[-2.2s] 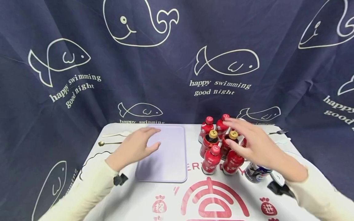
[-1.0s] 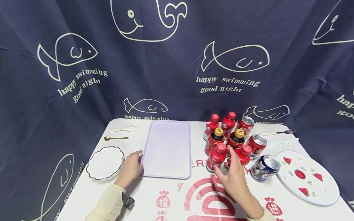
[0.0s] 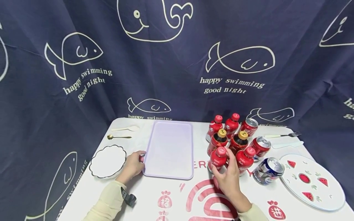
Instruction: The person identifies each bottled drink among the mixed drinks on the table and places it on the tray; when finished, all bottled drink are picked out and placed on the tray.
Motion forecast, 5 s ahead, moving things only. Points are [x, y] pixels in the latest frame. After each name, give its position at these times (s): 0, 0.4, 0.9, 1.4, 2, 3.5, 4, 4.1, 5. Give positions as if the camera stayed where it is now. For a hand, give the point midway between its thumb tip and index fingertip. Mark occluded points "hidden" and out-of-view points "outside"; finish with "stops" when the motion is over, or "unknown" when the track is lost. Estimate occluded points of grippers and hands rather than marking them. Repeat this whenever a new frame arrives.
red bottle with red cap: [217, 160] [206, 150] [172, 128] [162, 122] stops
red bottle with red cap: [244, 160] [244, 160] [244, 160] [244, 160] [244, 160] [244, 160] [244, 161] [244, 160] [234, 161]
right hand: [223, 157] [212, 147] [176, 123] [165, 117] [164, 117] [254, 159] [251, 156] [250, 157] [238, 157]

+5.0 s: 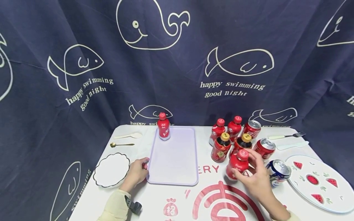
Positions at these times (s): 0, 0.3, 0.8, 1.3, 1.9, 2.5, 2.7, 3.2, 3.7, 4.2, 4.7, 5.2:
red bottle with red cap: [237, 165] [208, 164] [179, 136] [180, 128] [182, 126] stops
dark drink bottle with yellow cap: [221, 148] [221, 148] [221, 148] [221, 148] [221, 148] [221, 148] [221, 148] [221, 148] [221, 146] [221, 146] [212, 147] [181, 144]
right hand: [242, 160] [212, 159] [183, 131] [183, 123] [185, 121] [193, 132] [199, 136] [228, 143] [226, 144] [226, 142] [216, 142] [184, 139]

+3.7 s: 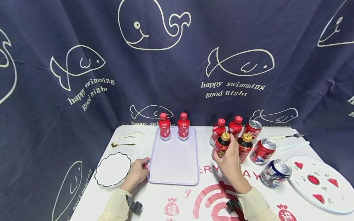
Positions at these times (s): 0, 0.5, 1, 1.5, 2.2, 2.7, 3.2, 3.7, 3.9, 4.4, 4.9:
dark drink bottle with yellow cap: [222, 146] [222, 146] [212, 147] [182, 143] [163, 141] stops
right hand: [227, 144] [226, 142] [217, 142] [185, 138] [165, 135] [166, 136] [186, 142] [229, 151] [245, 146] [249, 143] [248, 143]

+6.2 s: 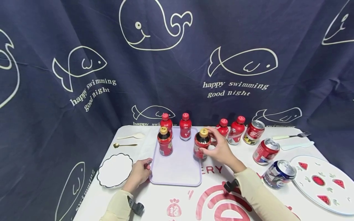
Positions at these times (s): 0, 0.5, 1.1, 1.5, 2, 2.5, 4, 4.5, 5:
dark drink bottle with yellow cap: [202, 144] [186, 141] stops
red and white bottle with red cap: [222, 129] [222, 129] [222, 129] [222, 129] [222, 129] [222, 129] [221, 132] [215, 132] [207, 137]
right hand: [206, 139] [189, 135] [188, 136] [188, 137] [191, 135] [222, 131] [226, 128] [219, 128] [212, 133]

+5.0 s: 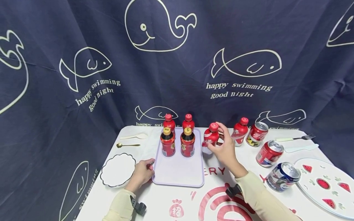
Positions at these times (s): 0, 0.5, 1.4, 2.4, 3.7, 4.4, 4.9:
red and white bottle with red cap: [210, 138] [182, 160] [161, 161] stops
red and white bottle with red cap: [240, 132] [240, 132] [240, 132] [240, 132] [240, 129] [219, 137] [195, 154]
right hand: [215, 134] [186, 155] [164, 156] [202, 144] [245, 124] [221, 130] [197, 149]

